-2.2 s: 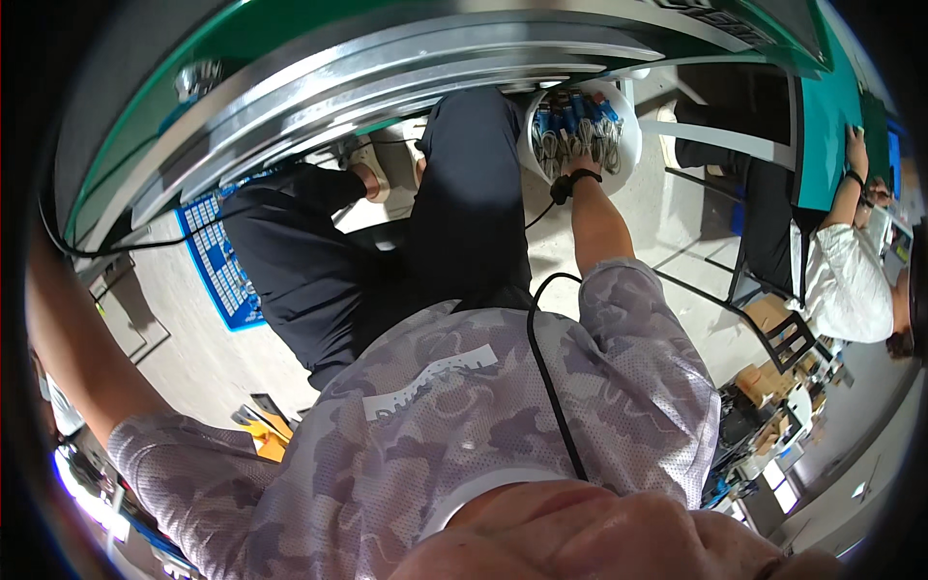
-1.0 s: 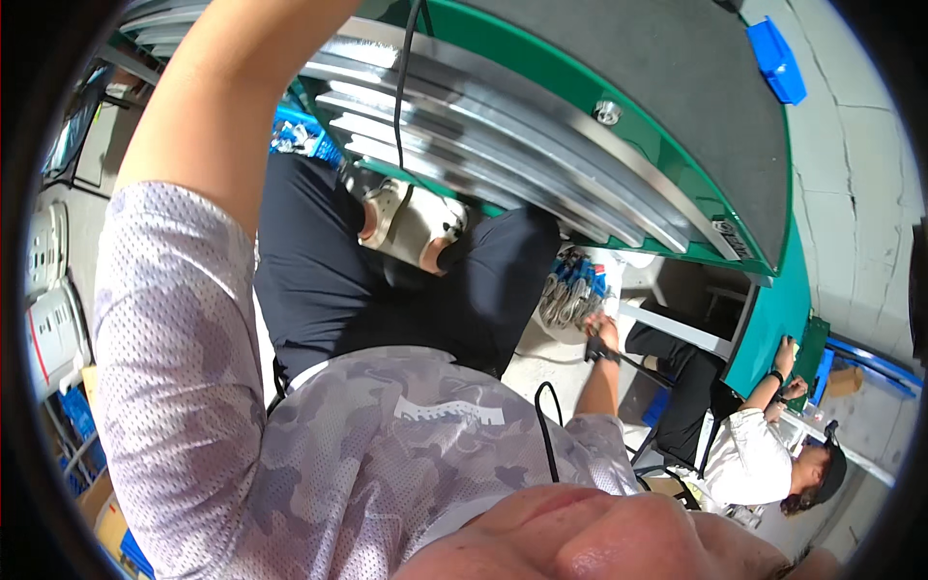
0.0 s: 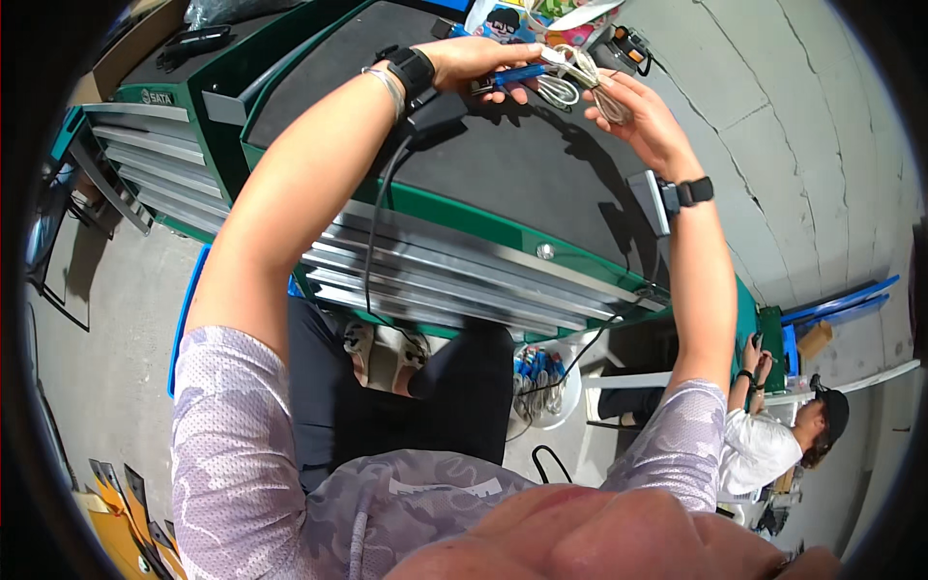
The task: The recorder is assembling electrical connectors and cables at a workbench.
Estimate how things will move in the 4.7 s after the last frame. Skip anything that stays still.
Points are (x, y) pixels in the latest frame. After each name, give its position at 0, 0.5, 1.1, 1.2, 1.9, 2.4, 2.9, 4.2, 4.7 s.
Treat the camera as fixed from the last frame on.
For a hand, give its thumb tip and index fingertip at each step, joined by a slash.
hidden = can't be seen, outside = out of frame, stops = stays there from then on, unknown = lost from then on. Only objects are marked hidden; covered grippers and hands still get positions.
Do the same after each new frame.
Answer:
coiled silver cable with blue connector: (587, 77) (592, 57) (611, 93) (607, 93) (613, 85) (609, 86) (605, 85) (625, 96) (626, 95)
left hand: (545, 52)/(536, 86) (549, 50)/(544, 78) (548, 80)/(547, 103) (546, 67)/(546, 86) (558, 59)/(551, 75) (553, 63)/(548, 78) (553, 61)/(550, 79) (571, 67)/(566, 69) (571, 67)/(564, 66)
right hand: (612, 83)/(593, 80) (637, 71)/(602, 46) (612, 65)/(574, 66) (611, 64)/(573, 63) (610, 67)/(574, 63) (600, 71)/(573, 70) (597, 69)/(573, 71) (609, 74)/(593, 58) (610, 75)/(590, 59)

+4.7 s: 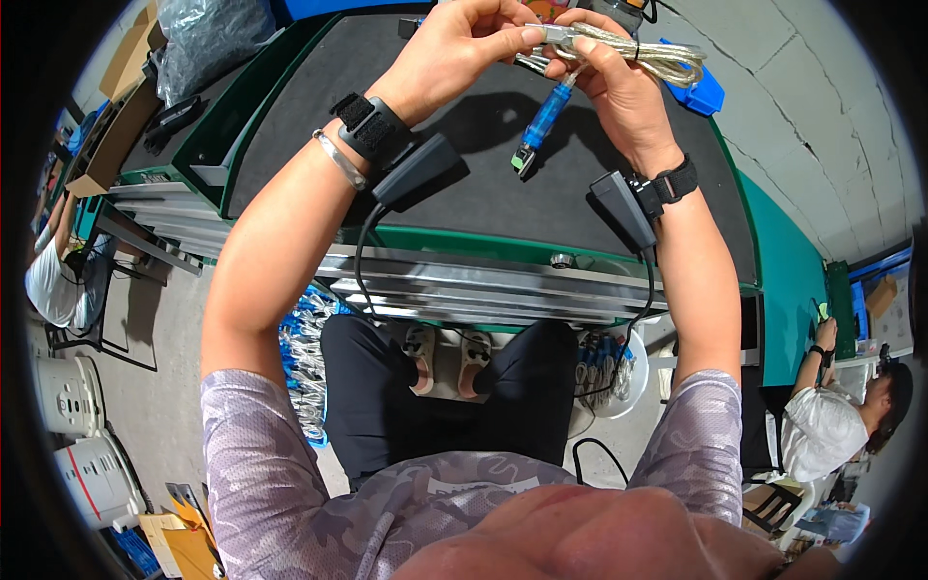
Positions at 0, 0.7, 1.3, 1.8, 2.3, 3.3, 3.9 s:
coiled silver cable with blue connector: (621, 51) (638, 53) (613, 51) (603, 46) (602, 43) (609, 47) (608, 50)
left hand: (540, 33)/(536, 34) (552, 64)/(554, 81) (538, 65)/(539, 35) (532, 54)/(524, 23) (542, 56)/(531, 22) (546, 49)/(543, 13) (554, 45)/(545, 8)
right hand: (592, 31)/(566, 17) (639, 17)/(584, 19) (592, 19)/(569, 15) (585, 19)/(557, 28) (598, 20)/(573, 30) (599, 21)/(563, 21) (606, 14)/(572, 14)

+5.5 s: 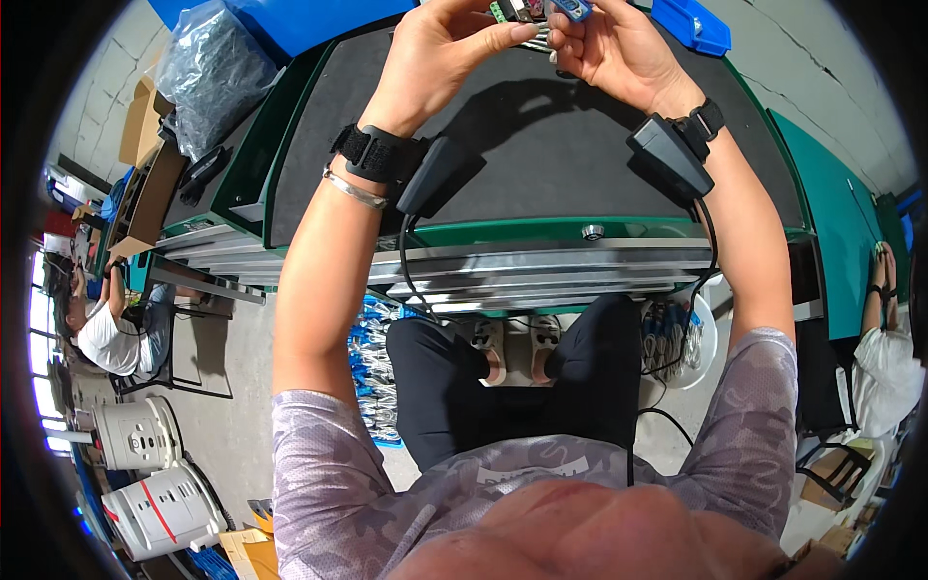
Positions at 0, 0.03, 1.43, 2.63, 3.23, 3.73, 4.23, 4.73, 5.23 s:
coiled silver cable with blue connector: (573, 9) (572, 8) (568, 8) (544, 22) (530, 33) (532, 31) (534, 28) stops
left hand: (526, 31)/outside (526, 31)/outside (519, 35)/outside (510, 44)/(493, 14) (507, 48)/(489, 19) (503, 47)/(486, 18) (504, 51)/(490, 23) (522, 62)/outside (512, 35)/outside
right hand: outside outside outside outside/(529, 11) outside/(524, 16) (529, 3)/(517, 21) (526, 10)/(523, 21) outside/(518, 4) outside/(518, 8)

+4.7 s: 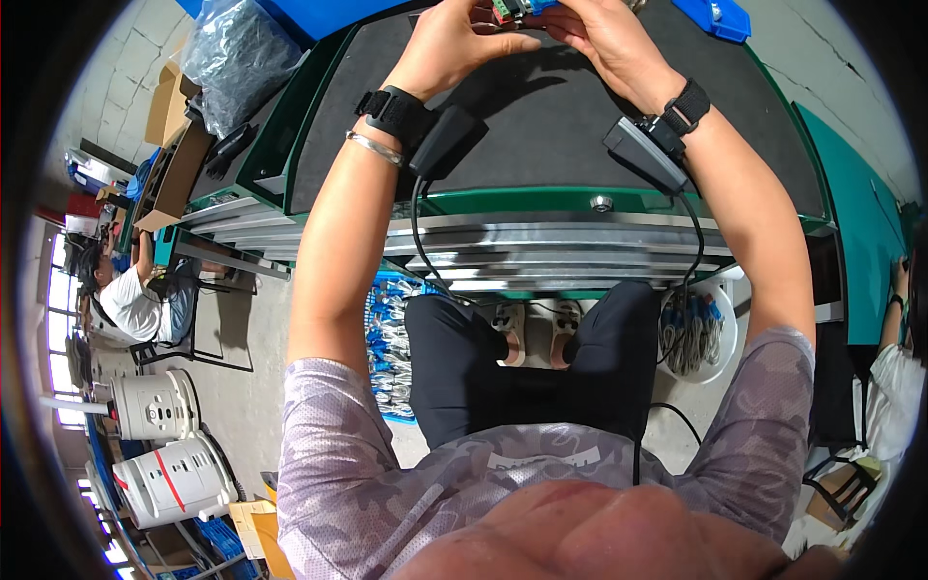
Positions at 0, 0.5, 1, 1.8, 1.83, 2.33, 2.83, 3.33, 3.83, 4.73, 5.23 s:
coiled silver cable with blue connector: (544, 6) (540, 3) (543, 10) (537, 21) (533, 20) (528, 23) (531, 17) (551, 13) (548, 29) (585, 62) (575, 40)
coiled silver cable with blue connector: hidden hidden hidden (479, 27) (479, 27) hidden hidden hidden (503, 15) (574, 44) (565, 27)
left hand: (532, 41)/outside (521, 14)/outside (522, 13)/outside outside/(435, 20) outside/(434, 23) (428, 3)/(436, 34) outside/(429, 14) outside/(438, 6) (448, 18)/(443, 35) (560, 62)/(543, 37) (556, 43)/(532, 35)
right hand: outside outside outside/(530, 0) (554, 39)/(555, 32) (553, 33)/(553, 31) (562, 3)/(546, 23) (572, 1)/(546, 12) outside (560, 9)/outside (610, 45)/(588, 33) outside/(577, 14)

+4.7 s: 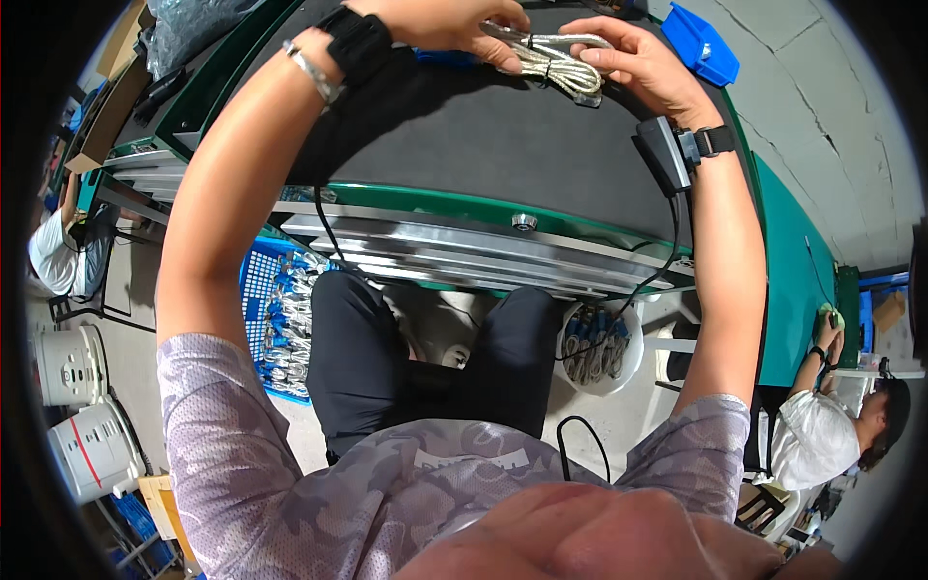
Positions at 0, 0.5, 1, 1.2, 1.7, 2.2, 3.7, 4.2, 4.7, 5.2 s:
coiled silver cable with blue connector: (548, 64) (545, 38) outside outside outside outside (622, 8) (616, 18) (618, 19) (621, 41)
coiled silver cable with blue connector: (544, 42) (540, 23) outside outside (548, 7) (552, 16) (593, 12) (592, 19) stops
left hand: (521, 57)/(513, 27) (524, 37)/(500, 23) outside outside outside outside outside/(538, 4) (539, 47)/(529, 55) (543, 24)/(543, 54) (553, 55)/(552, 61)
right hand: (583, 53)/(562, 35) (607, 3)/(559, 13) (595, 14)/(528, 1) (607, 1)/outside (593, 1)/outside (590, 2)/outside outside (629, 6)/outside (613, 7)/outside (629, 7)/(593, 1)

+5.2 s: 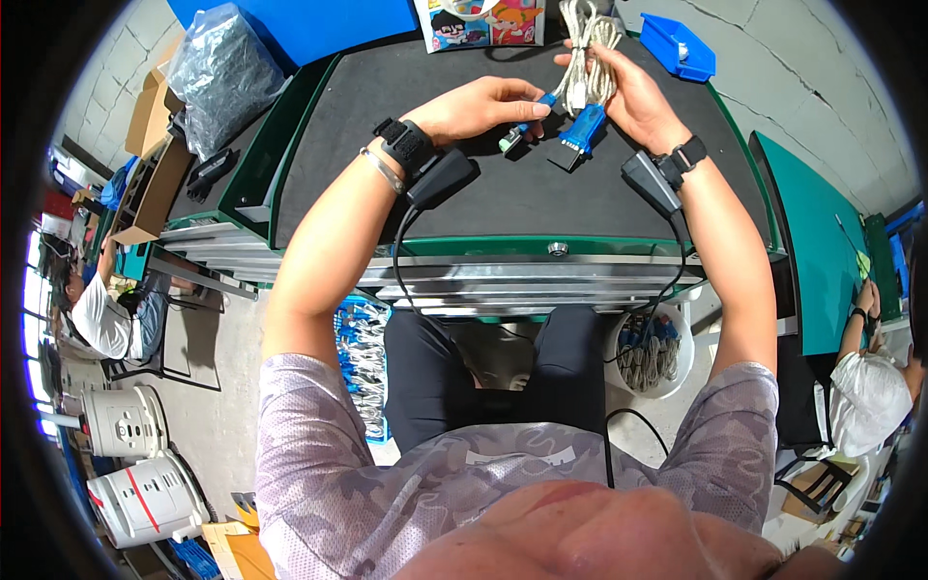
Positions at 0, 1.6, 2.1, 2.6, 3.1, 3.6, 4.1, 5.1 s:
coiled silver cable with blue connector: (597, 80) (586, 98) (586, 98) (586, 98) (595, 104) (561, 119) (582, 108) (578, 107)
coiled silver cable with blue connector: (573, 70) (557, 91) (557, 91) (557, 91) (566, 90) (536, 97) (548, 95) (539, 100)

